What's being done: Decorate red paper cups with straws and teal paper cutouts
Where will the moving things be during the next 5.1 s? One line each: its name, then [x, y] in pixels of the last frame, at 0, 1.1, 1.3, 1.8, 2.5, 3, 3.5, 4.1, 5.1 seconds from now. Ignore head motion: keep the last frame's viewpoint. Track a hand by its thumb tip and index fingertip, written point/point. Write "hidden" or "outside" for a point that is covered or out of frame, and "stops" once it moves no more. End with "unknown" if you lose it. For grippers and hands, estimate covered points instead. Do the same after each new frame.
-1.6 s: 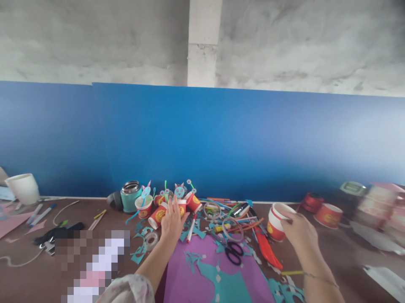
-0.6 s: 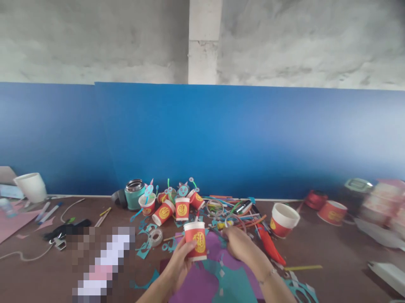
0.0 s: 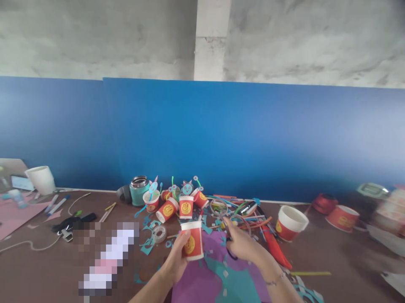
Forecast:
red paper cup: [192, 241] [198, 236] [191, 230] [188, 226] [187, 227] [187, 228] [188, 228] [191, 229] [182, 227]
black-handled scissors: [228, 241] [219, 239] [215, 251] [209, 252] [209, 252] [210, 253] [209, 253] [210, 256] [213, 250]
left hand: [191, 232]/[195, 230] [196, 238]/[199, 240] [189, 233]/[193, 235] [187, 232]/[188, 237] [185, 230]/[187, 234] [186, 231]/[188, 235] [186, 230]/[189, 235] [192, 235]/[195, 240] [188, 229]/[172, 213]
right hand: [233, 244]/[223, 217] [212, 243]/[216, 217] [214, 258]/[209, 226] [212, 268]/[200, 233] [216, 270]/[202, 234] [215, 269]/[202, 233] [215, 269]/[202, 234] [210, 267]/[200, 238] [210, 258]/[205, 229]

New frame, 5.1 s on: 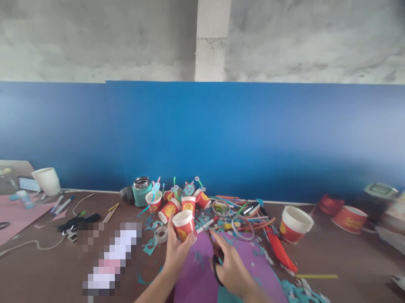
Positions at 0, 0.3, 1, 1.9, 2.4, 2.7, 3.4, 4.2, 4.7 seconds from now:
red paper cup: [184, 227] [204, 244] [203, 242] [189, 233] stops
black-handled scissors: [215, 251] [226, 250] [219, 245] [215, 254] [212, 257] stops
left hand: [190, 229]/[174, 213] [204, 252]/[200, 222] [213, 256]/[197, 224] [194, 232]/[187, 227] [190, 232]/[190, 231] [191, 232]/[190, 232] stops
right hand: [212, 259]/[207, 229] [217, 237]/[217, 218] [211, 247]/[215, 223] [214, 265]/[204, 235] [214, 268]/[202, 236] [214, 268]/[202, 236] [209, 274]/[199, 244] [213, 270]/[202, 252] [213, 271]/[201, 247]

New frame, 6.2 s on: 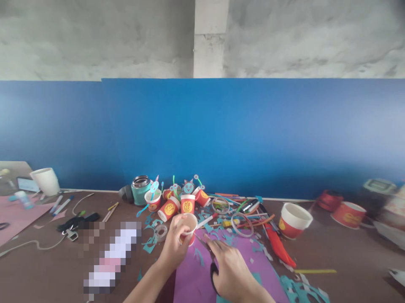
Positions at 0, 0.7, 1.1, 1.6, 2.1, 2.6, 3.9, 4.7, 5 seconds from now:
left hand: [190, 232]/[191, 234] [189, 232]/[190, 234] [190, 232]/[191, 234] [192, 233]/[193, 236] [196, 236]/[178, 210] [183, 232]/[184, 216] [186, 225]/[190, 222] [185, 222]/[191, 222] [188, 226]/[191, 220]
right hand: [216, 272]/[201, 238] [211, 271]/[200, 245] [214, 273]/[201, 240] [205, 265]/[197, 241] [212, 265]/[202, 232] [205, 263]/[200, 239] [219, 263]/[213, 250] [219, 221]/[215, 221] [230, 200]/[230, 203]

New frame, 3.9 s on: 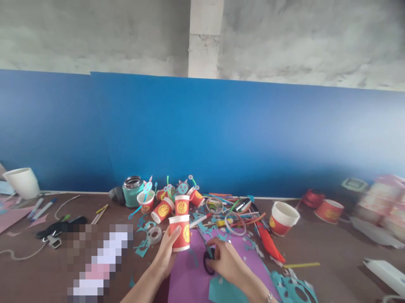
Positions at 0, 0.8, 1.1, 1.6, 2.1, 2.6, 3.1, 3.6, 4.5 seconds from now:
red paper cup: [180, 233] [182, 232] [184, 234] [185, 232] [189, 231] [188, 232] [192, 234] [196, 238] [188, 227]
wooden stick: hidden hidden [218, 214] [203, 214] [203, 225] [203, 228] [191, 231] [183, 232] [182, 258]
left hand: [181, 227]/[185, 223] [180, 223]/[186, 223] [183, 228]/[186, 221] [188, 234]/[184, 217] [194, 241]/[189, 220] [193, 240]/[186, 219] [199, 246]/[192, 224] [202, 253]/[195, 225] [184, 235]/[178, 217]
right hand: [213, 263]/[207, 250] [214, 221]/[210, 221] [225, 200]/[225, 203] [211, 219]/[204, 215] [213, 223]/[209, 230] [212, 225]/[208, 232] [211, 233]/[207, 230] [210, 235]/[206, 243] [184, 252]/[182, 261]

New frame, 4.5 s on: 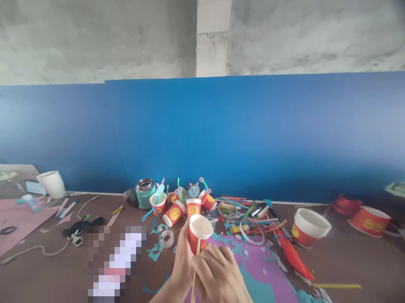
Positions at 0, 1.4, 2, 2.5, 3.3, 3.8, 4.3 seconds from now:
red paper cup: [200, 233] [197, 234] [195, 234] [194, 234] [192, 235] [195, 237] [206, 241]
wooden stick: [196, 269] [211, 273] [206, 273] [219, 275] [219, 268] [204, 262] [180, 235]
left hand: [196, 242]/[189, 222] [203, 242]/[191, 223] [199, 243]/[188, 222] [201, 243]/[187, 223] [201, 241]/[189, 222] [205, 242]/[196, 221] [203, 242]/[209, 228]
right hand: [197, 263]/[195, 273] [205, 255]/[200, 259] [203, 257]/[196, 257] [206, 250]/[197, 248] [205, 253]/[196, 250] [209, 246]/[203, 237] [217, 227]/[215, 229]

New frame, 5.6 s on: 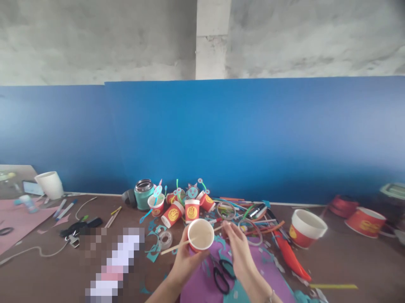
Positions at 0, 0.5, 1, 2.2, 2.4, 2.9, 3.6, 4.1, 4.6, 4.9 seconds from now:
red paper cup: [201, 237] [198, 240] [198, 237] [198, 239] [198, 239] [196, 239] [191, 234] [191, 233] [188, 233] [181, 230]
black-handled scissors: [221, 271] [221, 271] [221, 271] [221, 271] [221, 271] [221, 271] [221, 271] [221, 271] [219, 263] [217, 258]
wooden stick: [192, 240] [218, 228] [227, 223] [224, 227] [225, 227] [223, 225] [228, 221] [232, 222] [227, 237] [227, 237]
left hand: [209, 250]/[200, 227] [207, 248]/[199, 229] [206, 247]/[195, 225] [205, 250]/[196, 228] [205, 249]/[197, 228] [206, 245]/[205, 240] [201, 239]/[193, 227] [199, 238]/[191, 225] [182, 229]/[190, 227] [178, 225]/[183, 223]
right hand: [224, 222]/[225, 232] [236, 213]/[236, 224] [247, 210]/[245, 218] [241, 211]/[241, 220] [241, 211]/[241, 221] [237, 211]/[236, 223] [247, 212]/[246, 222] [244, 219]/[245, 214] unknown

